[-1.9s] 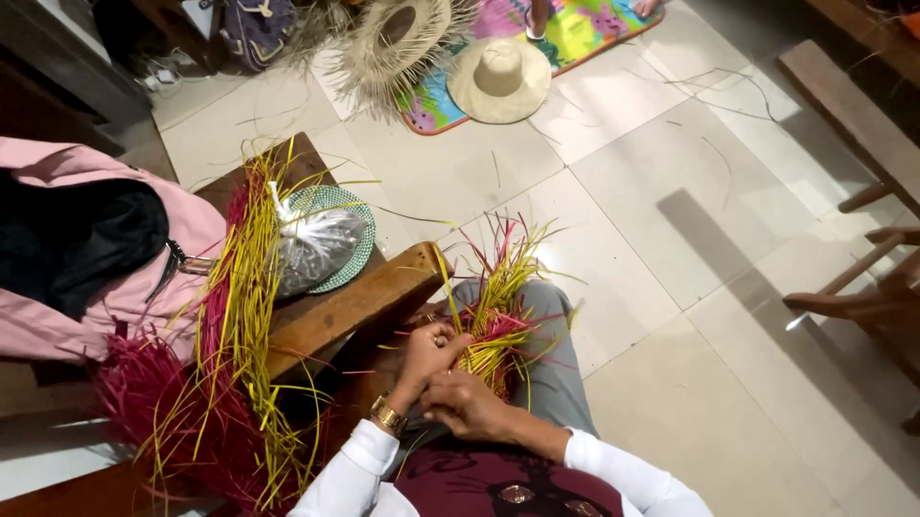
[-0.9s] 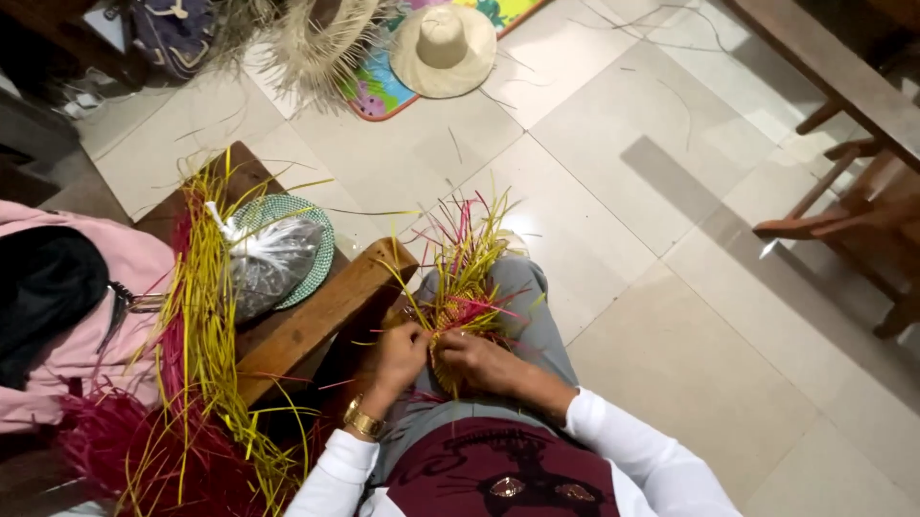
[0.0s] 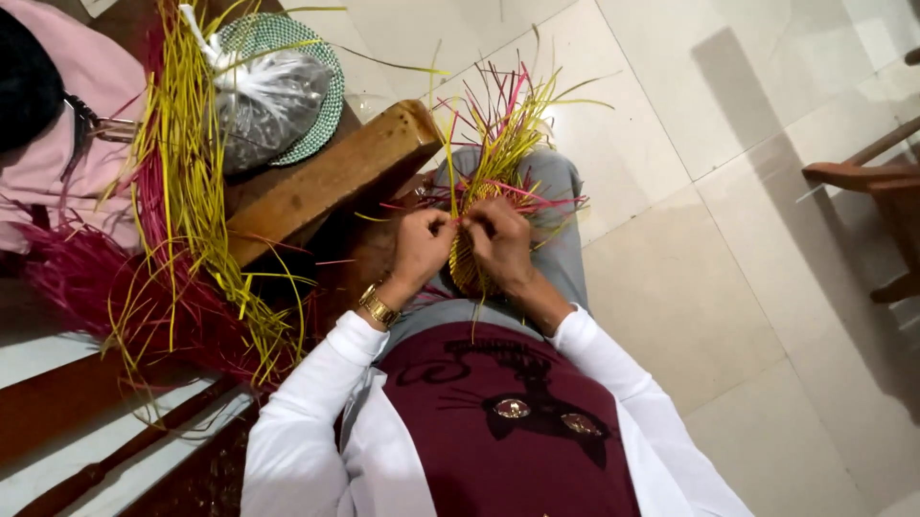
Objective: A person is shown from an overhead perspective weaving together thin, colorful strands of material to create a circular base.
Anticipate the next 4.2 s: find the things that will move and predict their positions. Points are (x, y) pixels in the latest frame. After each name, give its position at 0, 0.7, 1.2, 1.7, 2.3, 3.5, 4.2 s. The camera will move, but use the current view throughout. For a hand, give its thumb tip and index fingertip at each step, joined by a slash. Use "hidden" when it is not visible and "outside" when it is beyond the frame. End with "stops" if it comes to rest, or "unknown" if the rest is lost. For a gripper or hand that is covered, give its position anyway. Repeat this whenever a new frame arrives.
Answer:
yellow and pink straw weaving: (482, 208) (474, 218) (484, 221) (486, 216) (489, 216) (486, 223) (482, 240)
left hand: (452, 227)/(457, 231) (450, 228)/(456, 227) (446, 239)/(453, 232) (448, 235)/(452, 226) (453, 235)/(454, 236) (461, 235)/(457, 222) (449, 225)/(429, 208)
right hand: (464, 217)/(468, 219) (478, 226)/(472, 220) (459, 239)/(452, 232) (461, 199)/(469, 208) (471, 222)/(462, 220) (464, 238)/(460, 223) (408, 299)/(404, 298)

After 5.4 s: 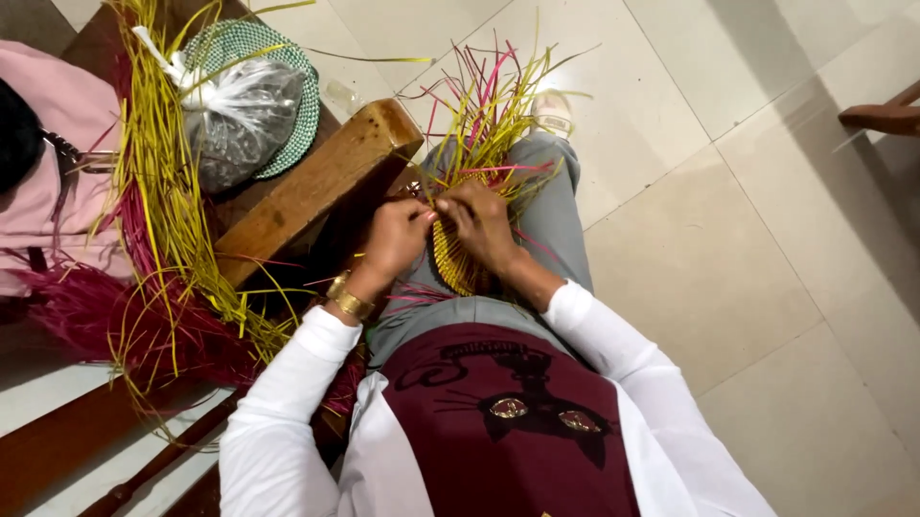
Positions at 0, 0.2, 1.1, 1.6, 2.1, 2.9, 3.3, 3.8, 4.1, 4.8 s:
yellow and pink straw weaving: (469, 213) (470, 211) (474, 205) (474, 207) (470, 206) (475, 195) stops
left hand: (430, 216)/(435, 220) (434, 210)/(427, 220) (435, 200)/(437, 209) (440, 212)/(444, 218) (433, 211)/(441, 210) (431, 196)/(440, 197) (433, 196)/(438, 194) (436, 191)/(441, 193) (436, 192)/(439, 191) (438, 199)/(448, 180)
right hand: (440, 207)/(443, 207) (447, 232)/(438, 233) (435, 207)/(439, 210) (464, 194)/(467, 199) (458, 194)/(464, 205) (455, 214)/(437, 203) (446, 192)/(439, 185) (458, 202)/(447, 196) (467, 187)/(455, 191) (456, 195)/(456, 186)

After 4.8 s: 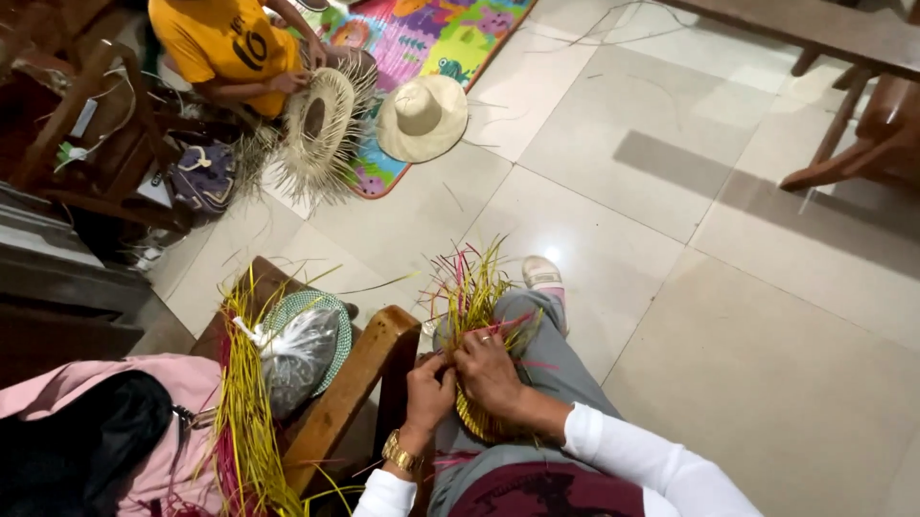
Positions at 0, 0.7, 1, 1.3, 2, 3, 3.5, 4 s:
yellow and pink straw weaving: (477, 359) (476, 362) (463, 358) (462, 357) (467, 368) (473, 376) (469, 371) (466, 380)
left hand: (450, 374)/(454, 357) (446, 370)/(448, 359) (439, 396)/(441, 392) (449, 396)/(447, 400) (456, 395)/(459, 388) (458, 396)/(453, 395) (454, 399)/(463, 406) (458, 407)/(462, 412)
right hand: (462, 366)/(459, 359) (460, 371)/(457, 363) (460, 404)/(446, 393) (460, 406)/(447, 394) (466, 405)/(459, 380) (491, 406)/(489, 405) (455, 383)/(459, 383) (464, 389)/(473, 386)

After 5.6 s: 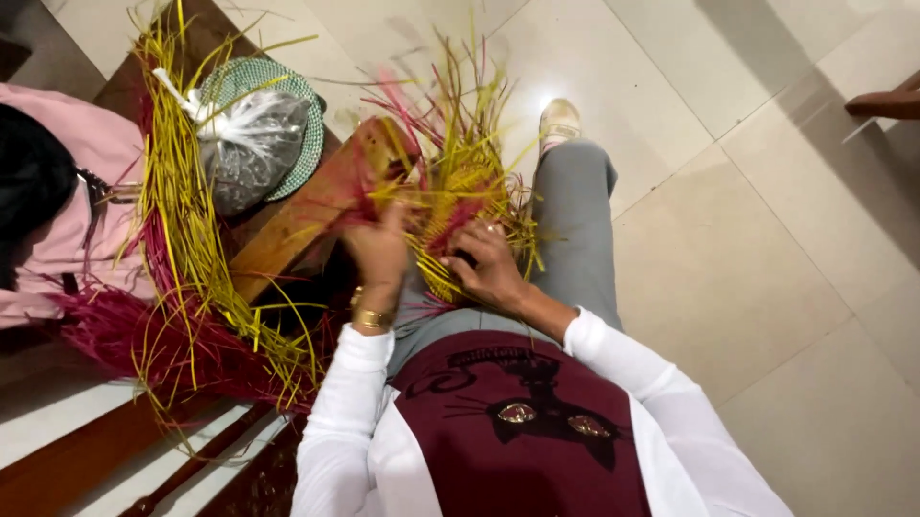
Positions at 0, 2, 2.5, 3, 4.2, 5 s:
yellow and pink straw weaving: (457, 218) (458, 194) (461, 195) (466, 204) (473, 204) (470, 213)
right hand: (441, 259)/(450, 256) (446, 234)/(459, 230) (448, 235)/(463, 233) (451, 241)/(464, 239) (441, 242)/(440, 236) (410, 315)/(404, 309)

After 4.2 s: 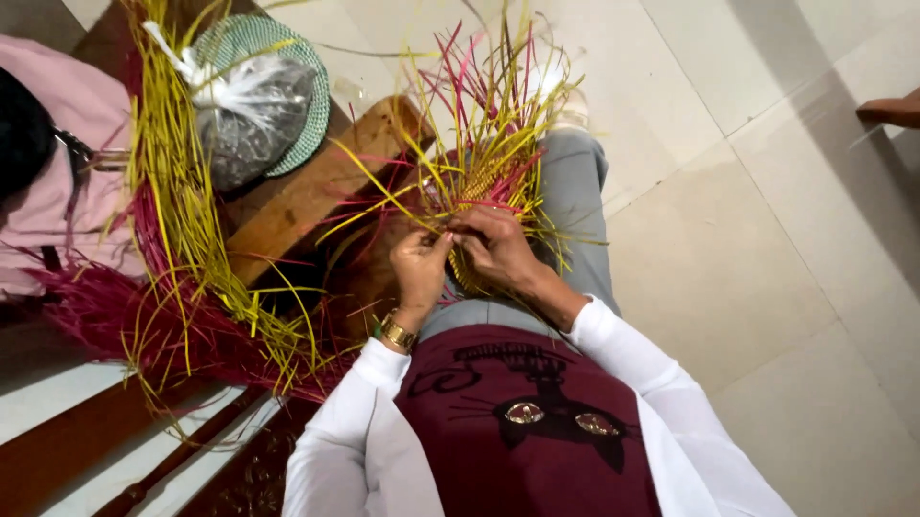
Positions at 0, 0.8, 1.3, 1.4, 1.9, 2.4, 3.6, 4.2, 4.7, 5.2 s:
yellow and pink straw weaving: (486, 198) (487, 211) (482, 214) (482, 213) (480, 206) (481, 214) (478, 212) (483, 221) (476, 216) (483, 212)
right hand: (452, 237)/(452, 231) (423, 317)/(416, 310) (450, 249)/(440, 241) (450, 240)/(443, 237) (436, 250)/(450, 242) (470, 209)/(485, 218) (448, 238)/(447, 222) (442, 217)/(444, 210) (459, 238)/(452, 242) (446, 215)/(432, 220)

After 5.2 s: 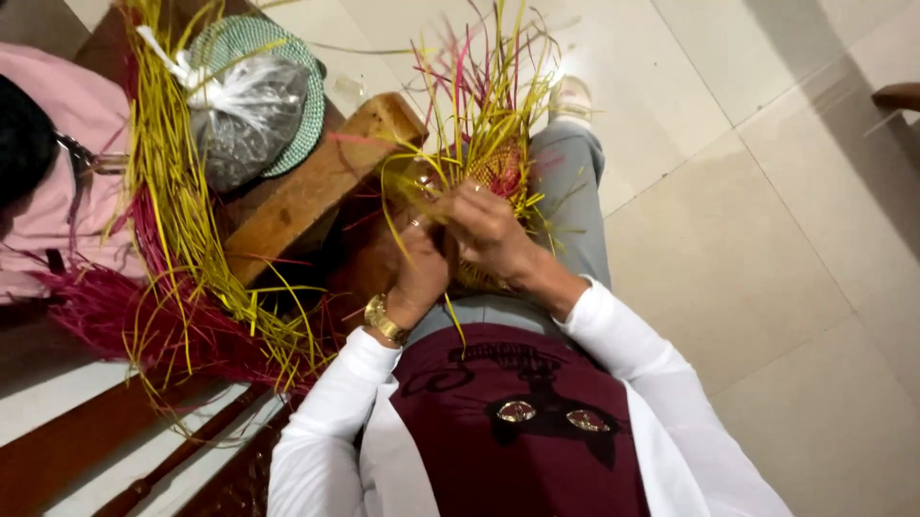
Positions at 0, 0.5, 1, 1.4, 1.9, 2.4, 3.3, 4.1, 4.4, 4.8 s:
yellow and pink straw weaving: (486, 204) (480, 211) (487, 215) (483, 226) (484, 213) (484, 205) (477, 211) (486, 212) stops
left hand: (453, 228)/(457, 231) (450, 233)/(449, 229) (450, 242)/(451, 235) (437, 239)/(442, 241) (449, 233)/(452, 233) (436, 216)/(445, 230) (444, 226)/(452, 230) (444, 238)/(453, 238) (450, 229)/(457, 221) (451, 238)/(461, 222)
right hand: (446, 208)/(433, 213) (455, 236)/(453, 238) (467, 238)/(459, 235) (433, 279)/(431, 274) (449, 225)/(451, 220) (440, 226)/(442, 217) (469, 228)/(466, 222) (459, 221)/(449, 211) (454, 225)/(452, 219) (459, 209)/(454, 207)

